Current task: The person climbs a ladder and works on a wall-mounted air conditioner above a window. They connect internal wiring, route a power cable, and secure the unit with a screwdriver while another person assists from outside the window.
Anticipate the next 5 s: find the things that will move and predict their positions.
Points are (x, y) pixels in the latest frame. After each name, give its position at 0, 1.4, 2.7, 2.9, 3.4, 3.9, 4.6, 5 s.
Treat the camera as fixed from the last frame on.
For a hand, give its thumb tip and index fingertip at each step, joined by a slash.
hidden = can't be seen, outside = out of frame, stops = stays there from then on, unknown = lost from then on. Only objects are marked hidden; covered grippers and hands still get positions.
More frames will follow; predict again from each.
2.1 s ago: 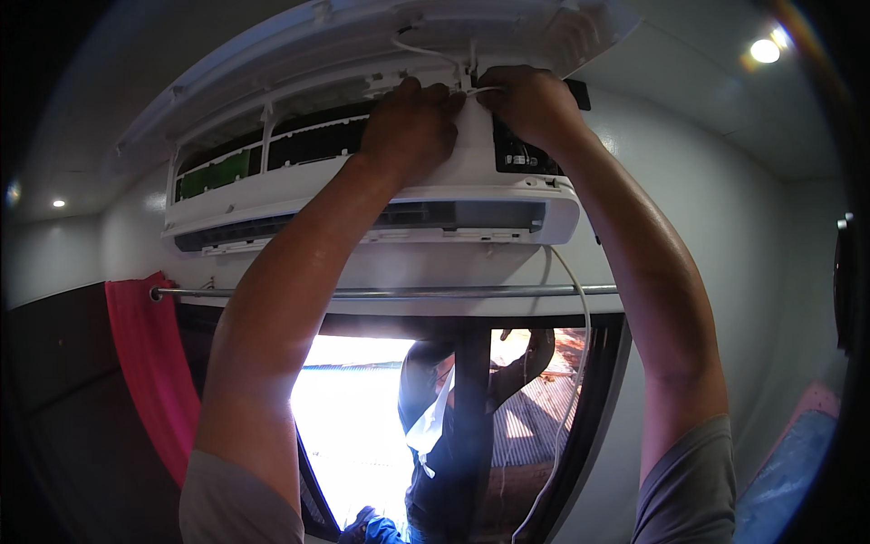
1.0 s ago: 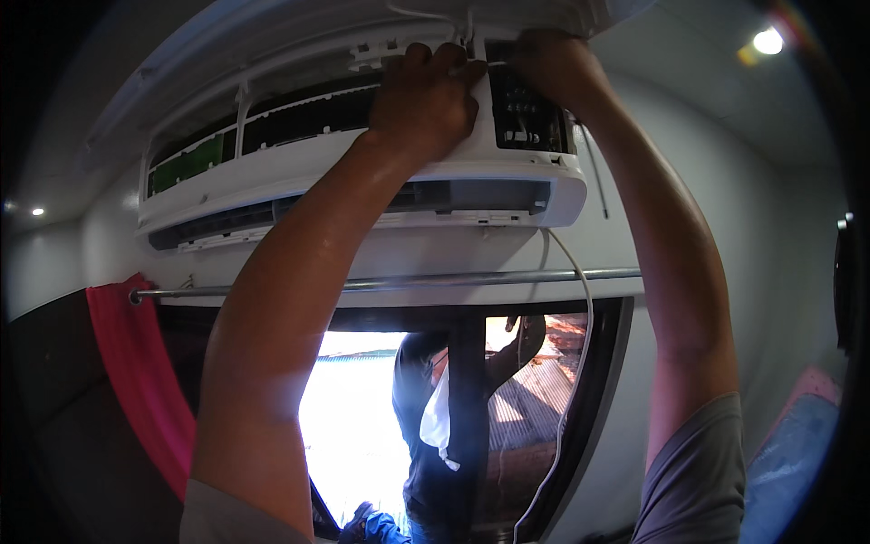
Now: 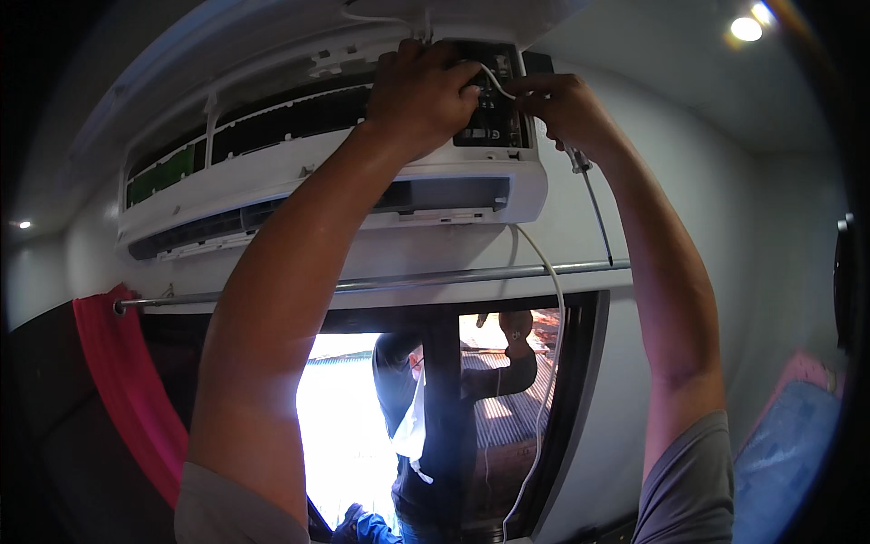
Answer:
long screwdriver: (587, 181) (577, 195) (624, 247) (617, 225) (565, 162) (538, 151) (554, 142) (545, 148)
thin white internal wire: (495, 83) (490, 75) (490, 76) (492, 79) (483, 68) (465, 67) (473, 53) (463, 53)
left hand: (471, 91)/(474, 65) (480, 71)/(472, 57) (423, 86)/(430, 62) (452, 88)/(445, 70) (445, 65)/(443, 59) (394, 37)/(380, 32) (435, 74)/(427, 65) (457, 88)/(455, 64)
right hand: (519, 102)/(507, 89) (502, 132)/(499, 132) (544, 174)/(511, 144) (548, 168)/(513, 140) (479, 72)/(477, 63) (487, 67)/(485, 64) (491, 45)/(501, 48) (468, 45)/(475, 40)

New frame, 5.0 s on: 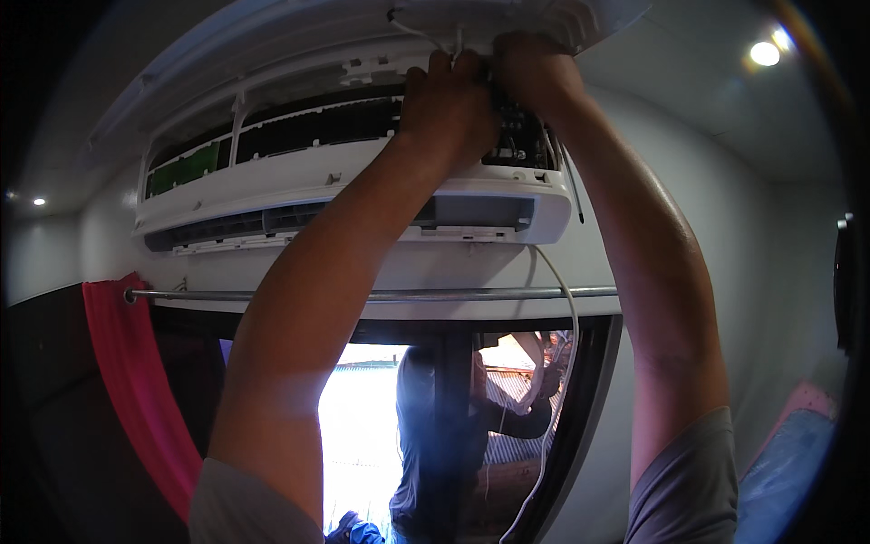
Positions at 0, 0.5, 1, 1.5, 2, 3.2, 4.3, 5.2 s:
long screwdriver: (568, 170) (565, 135) (610, 181) (638, 217) (655, 230) (657, 262) hidden hidden
thin white internal wire: (492, 71) (497, 67) (526, 100) (535, 118) (523, 92) (520, 97) (524, 90) (515, 77)
left hand: (485, 106)/(484, 82) (488, 112)/(480, 86) (495, 109)/(516, 86) (507, 115)/(527, 102) (511, 133)/(531, 119) (530, 152)/(522, 101) (523, 165)/(538, 159) (541, 160)/(552, 161)
right hand: (497, 64)/(504, 59) (502, 74)/(501, 68) (538, 110)/(531, 111) (553, 137)/(545, 132) (569, 173)/(559, 180) (585, 197)/(547, 173) outside outside

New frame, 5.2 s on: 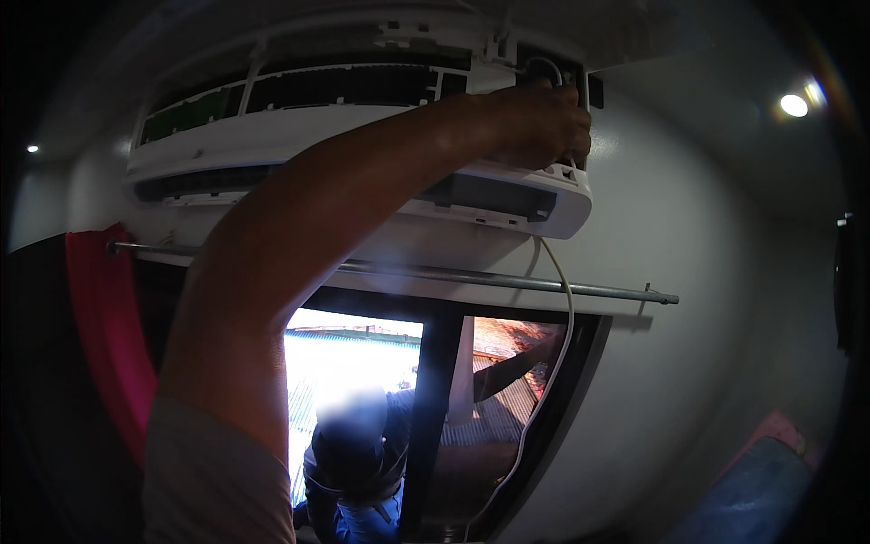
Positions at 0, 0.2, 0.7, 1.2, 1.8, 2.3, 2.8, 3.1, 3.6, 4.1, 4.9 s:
long screwdriver: hidden hidden (624, 501) (662, 286) (634, 286) (652, 240) (638, 244) (633, 254) (639, 265) (634, 283) (662, 216)
thin white internal wire: (555, 71) (556, 66) (556, 70) (557, 74) (559, 98) (554, 95) (555, 95) (559, 105) (559, 112) (562, 131) (565, 148)
left hand: (565, 156)/(575, 159) (551, 150)/(558, 148) (543, 151)/(557, 155) (553, 143)/(561, 140) (545, 78)/(560, 73) (539, 66)/(540, 66) (535, 83)/(551, 73) (539, 87)/(538, 80) (549, 104)/(567, 100) (557, 120)/(569, 116) (563, 132)/(563, 118)
right hand: outside (550, 538)/outside (638, 446)/(635, 435) (613, 197)/(591, 167) (587, 192)/(566, 151) (597, 172)/(561, 149) (578, 160)/(555, 132) (585, 160)/(574, 127) (594, 180)/(571, 139) (599, 189)/(577, 156) (599, 149)/(597, 152)

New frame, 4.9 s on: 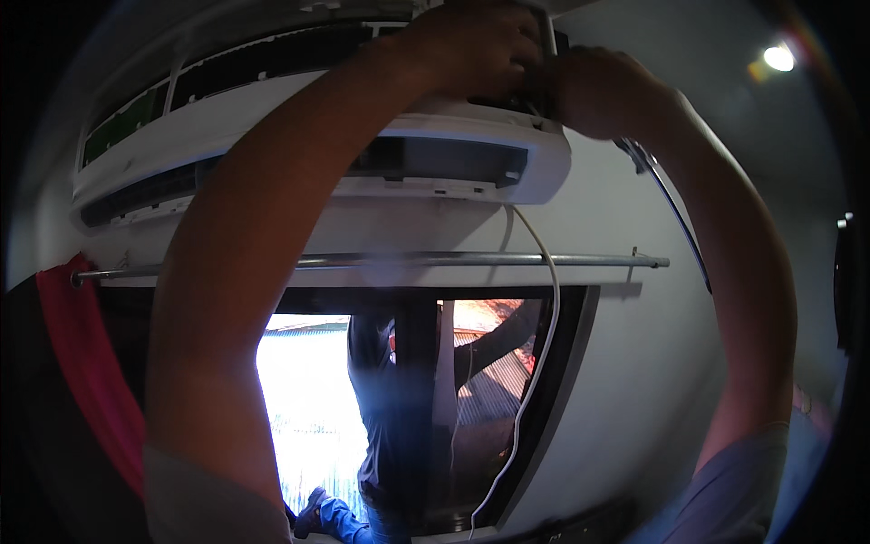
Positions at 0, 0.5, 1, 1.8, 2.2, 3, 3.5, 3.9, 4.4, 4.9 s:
long screwdriver: (651, 170) (636, 170) (670, 235) (710, 446) (809, 390) (590, 535) hidden hidden hidden hidden
thin white internal wire: (531, 105) (529, 108) (511, 32) stops
left hand: (528, 82)/(527, 68) (519, 62)/(537, 40) (408, 152)/(422, 133) outside/(217, 539) outside (432, 303)/(417, 280) (436, 201)/(419, 204) (464, 216)/(456, 210) outside outside
right hand: (572, 99)/(570, 104) (567, 114)/(558, 107) (617, 140)/(584, 91) (761, 416)/(741, 386) (628, 509)/(612, 499) (594, 485)/(584, 478) outside outside outside outside

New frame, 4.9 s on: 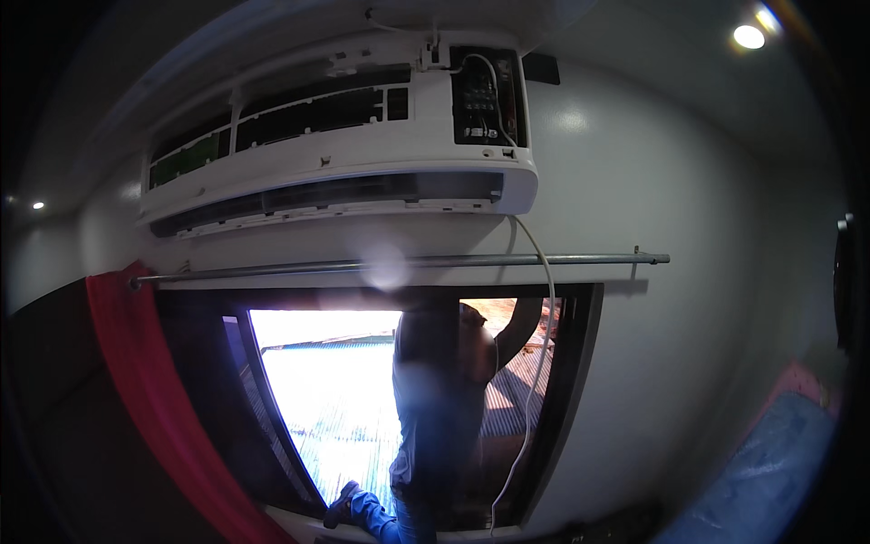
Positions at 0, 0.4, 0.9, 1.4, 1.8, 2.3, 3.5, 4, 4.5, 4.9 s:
white power cord: (542, 360) (542, 360) (542, 360) (542, 360) (542, 360) (534, 383) (586, 392) (502, 366) (487, 380) (478, 380)
left hand: outside outside outside outside outside (451, 351)/(449, 329) (474, 249)/(462, 228) (475, 251)/(468, 229) (478, 248)/(480, 225) (472, 303)/(498, 271)
right hand: outside outside outside outside outside (554, 298)/(563, 285) (497, 230)/(496, 228) (499, 243)/(496, 234) (471, 240)/(461, 230) (470, 351)/(487, 308)

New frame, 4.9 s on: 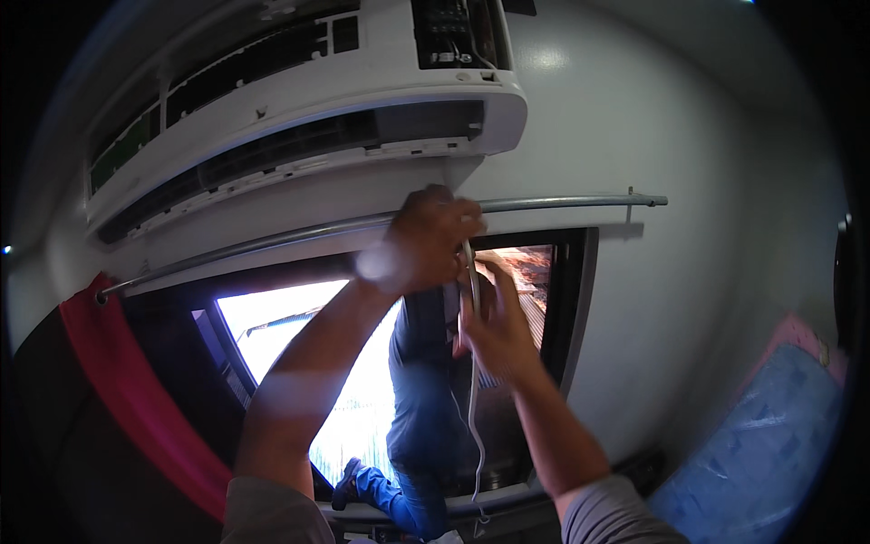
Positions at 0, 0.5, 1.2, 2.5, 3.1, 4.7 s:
white power cord: (474, 354) (422, 504) (401, 466) (561, 378) (488, 387) (462, 337)
left hand: (454, 259)/(482, 220) (377, 489)/(369, 470) (288, 382)/(292, 389) (603, 269)/(609, 254) (571, 174)/(569, 188) (469, 172)/(451, 177)
right hand: (459, 316)/(473, 264) outside (540, 495)/(539, 489) (557, 201)/(556, 190) (579, 116)/(558, 130) (500, 137)/(494, 109)

